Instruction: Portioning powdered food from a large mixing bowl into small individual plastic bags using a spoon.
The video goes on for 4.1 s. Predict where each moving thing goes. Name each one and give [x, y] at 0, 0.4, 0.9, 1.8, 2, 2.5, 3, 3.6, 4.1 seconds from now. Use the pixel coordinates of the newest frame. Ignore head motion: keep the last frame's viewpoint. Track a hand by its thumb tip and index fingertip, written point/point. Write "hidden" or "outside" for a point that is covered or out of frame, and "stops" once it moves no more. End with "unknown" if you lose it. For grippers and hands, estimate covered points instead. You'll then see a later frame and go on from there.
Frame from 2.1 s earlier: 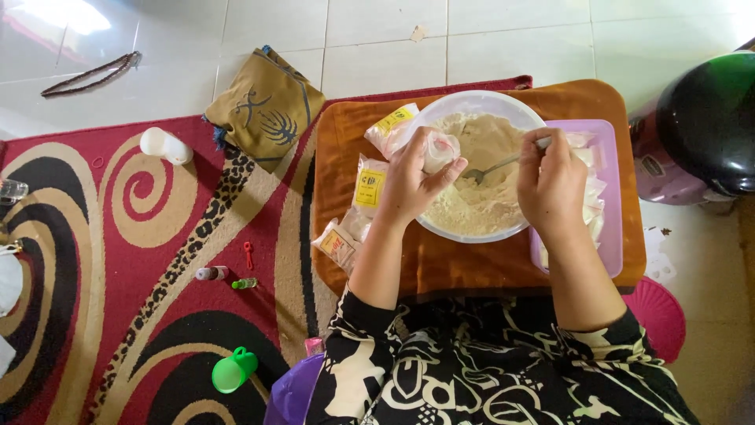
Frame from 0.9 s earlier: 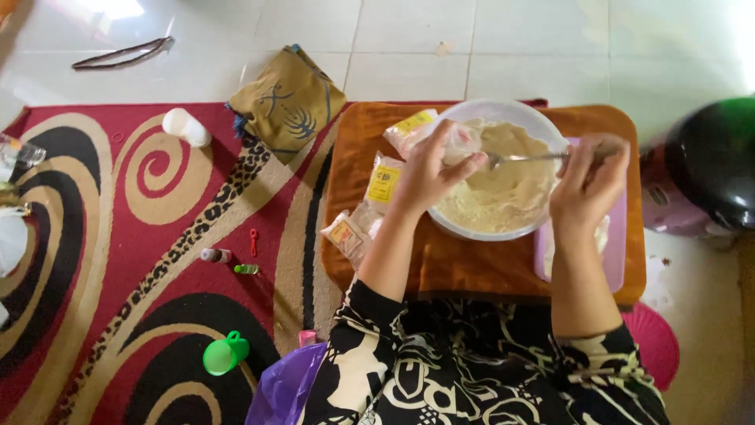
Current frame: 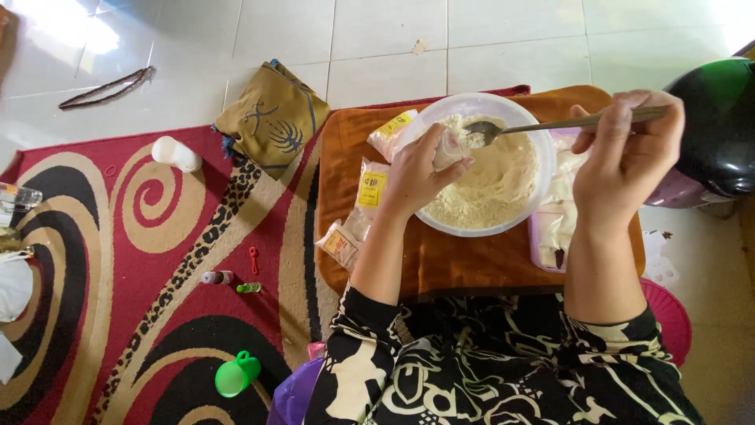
long metal spoon: [549, 125] [504, 155] [486, 150] [557, 137] [557, 137] [549, 138] [532, 143] [518, 144] [554, 139]
small clear plastic bag: [449, 146] [442, 151] [438, 142] [441, 146] [443, 146] [453, 146] [443, 146] [433, 140] [434, 143]
left hand: [471, 161]/[446, 153] [467, 157]/[437, 154] [463, 153]/[451, 135] [464, 154]/[449, 146] [468, 157]/[450, 146] [469, 162]/[451, 134] [463, 153]/[449, 144] [455, 144]/[442, 143] [456, 148]/[440, 141]
right hand: [626, 102]/[618, 105] [537, 171]/[540, 167] [496, 139]/[498, 143] [615, 125]/[608, 127] [622, 126]/[615, 127] [618, 126]/[610, 128] [613, 169]/[581, 178] [552, 132]/[543, 134] [617, 126]/[608, 129]

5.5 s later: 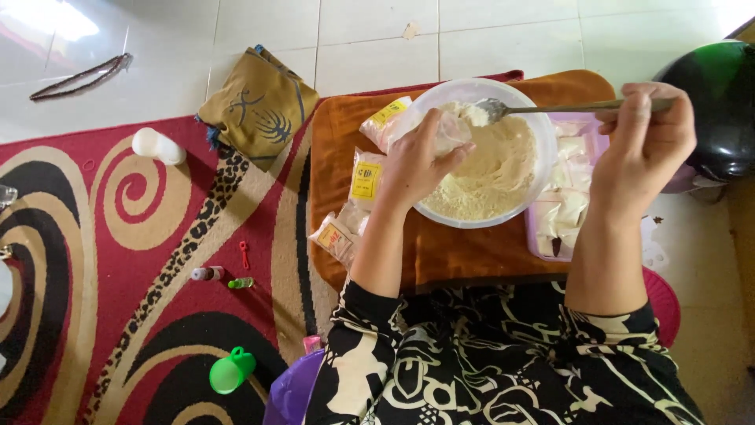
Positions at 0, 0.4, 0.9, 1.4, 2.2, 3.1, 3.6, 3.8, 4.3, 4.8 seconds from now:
long metal spoon: [560, 107] [504, 156] [526, 126] [522, 131] [565, 124] [501, 158] [524, 132] [496, 148] [552, 128] [559, 126]
small clear plastic bag: [449, 133] [446, 140] [436, 124] [438, 128] [450, 137] [448, 138] [431, 129] stops
left hand: [471, 149]/[446, 120] [471, 145]/[447, 135] [453, 129]/[446, 103] [457, 133]/[448, 104] [473, 149]/[457, 133] [472, 148]/[451, 136] [453, 134]/[438, 124] [463, 136]/[439, 132] [458, 136]/[443, 126] [461, 138]/[443, 132]
right hand: [643, 93]/[627, 98] [550, 164]/[538, 166] [564, 123]/[552, 121] [564, 120]/[554, 120] [637, 119]/[621, 118] [548, 168]/[534, 174] [573, 132]/[558, 132] [514, 135]/[515, 137] [609, 119]/[599, 118] [622, 123]/[608, 118]

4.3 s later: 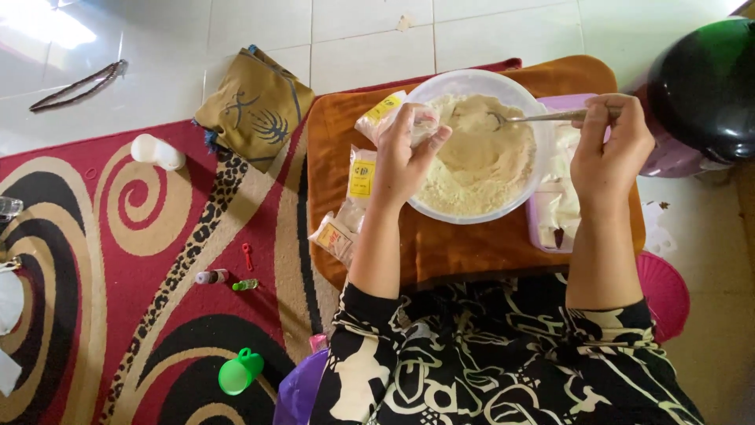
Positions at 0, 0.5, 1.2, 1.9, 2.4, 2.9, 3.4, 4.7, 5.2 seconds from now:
long metal spoon: [546, 117] [553, 115] [553, 99] [499, 139] [486, 127] [503, 135] [544, 127] [533, 109] [530, 122]
small clear plastic bag: [423, 125] [425, 126] [439, 128] [433, 128] [426, 125] [427, 123] [429, 125] [440, 129] [429, 127]
left hand: [448, 131]/[433, 121] [451, 133]/[433, 127] [463, 140]/[439, 124] [456, 135]/[429, 133] [460, 135]/[431, 125] [454, 130]/[433, 122] [458, 131]/[435, 131] [470, 143]/[432, 137] [454, 131]/[438, 122]
right hand: [604, 105]/[594, 105] [618, 108]/[604, 104] [641, 90]/[622, 92] [566, 156]/[547, 157] [493, 127]/[496, 129] [524, 118]/[517, 127] [592, 109]/[585, 120] [610, 82]/[593, 83] [596, 126]/[590, 137]

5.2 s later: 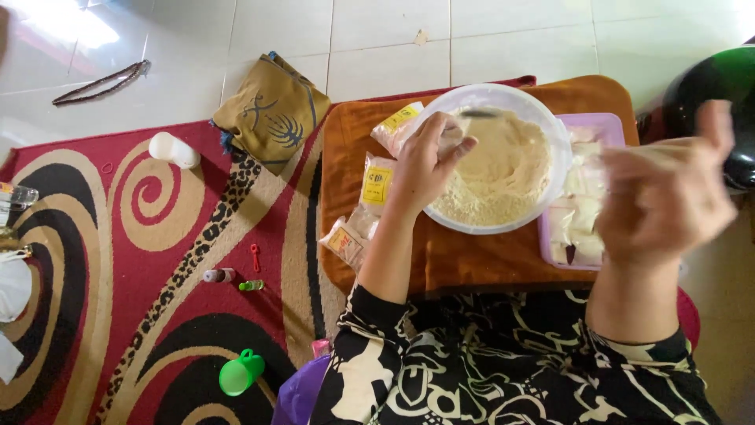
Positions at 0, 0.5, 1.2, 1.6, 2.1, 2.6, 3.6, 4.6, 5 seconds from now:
long metal spoon: [552, 138] [504, 150] [559, 135] [560, 134] [563, 132] [578, 116] [561, 128] [547, 149] [580, 140]
right hand: [619, 144]/[612, 155] [516, 137]/[516, 138] [621, 124]/[605, 121] [621, 123]/[608, 120] [631, 121]/[614, 119] [674, 106]/[654, 104] [597, 130]/[586, 128] [593, 128]/[579, 140] [650, 129]/[630, 133]

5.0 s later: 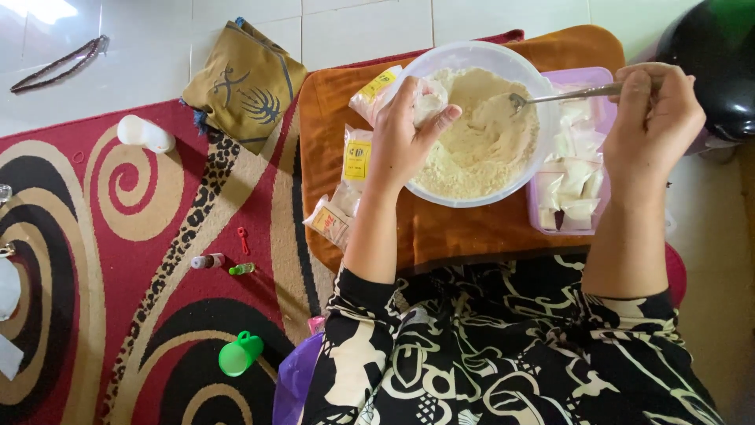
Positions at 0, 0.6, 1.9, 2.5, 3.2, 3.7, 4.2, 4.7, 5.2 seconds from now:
long metal spoon: [569, 96] [564, 75] [490, 111] hidden hidden hidden hidden hidden hidden
small clear plastic bag: [428, 104] [435, 105] [425, 99] [451, 105] [459, 118] [449, 119] [456, 119] [457, 117] [468, 110]
left hand: [457, 110]/[429, 105] [464, 117]/[433, 90] [460, 114]/[429, 93] [452, 139]/[446, 78] [439, 104]/[442, 109] [437, 103]/[435, 110] [445, 106]/[444, 106] [445, 110]/[438, 106] [442, 103]/[436, 86]
right hand: [644, 79]/[622, 84] [672, 55]/[641, 57] [498, 87]/[510, 73] [479, 99]/[479, 104] [484, 97]/[486, 102] [462, 114]/[472, 109] [474, 107]/[479, 108] [476, 107]/[485, 100] [494, 95]/[507, 86]

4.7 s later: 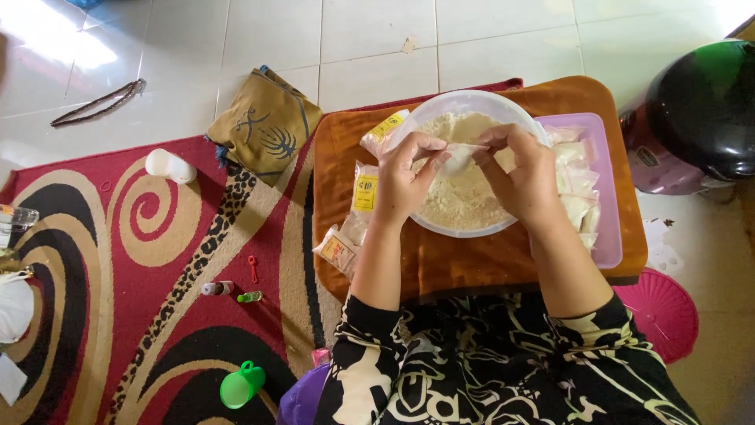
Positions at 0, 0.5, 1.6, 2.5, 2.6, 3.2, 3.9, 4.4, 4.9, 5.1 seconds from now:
small clear plastic bag: [458, 158] [468, 152] [462, 164] [461, 156] [458, 158] [460, 158] [456, 170] [456, 174] [460, 162] [455, 168]
left hand: [447, 152]/[441, 148] [445, 146]/[439, 132] [447, 155]/[433, 140] [444, 151]/[421, 147] [441, 151]/[418, 148] [442, 148]/[418, 154] [455, 162]/[438, 157] [452, 173]/[430, 166] [451, 161]/[426, 156] [453, 168]/[432, 158]
right hand: [475, 150]/[483, 144] [491, 140]/[502, 132] [474, 152]/[484, 147] [476, 144]/[478, 131] [482, 142]/[481, 128] [481, 146]/[489, 127] [465, 164]/[465, 141] [468, 163]/[474, 140] [481, 151]/[487, 132] [473, 155]/[480, 138]

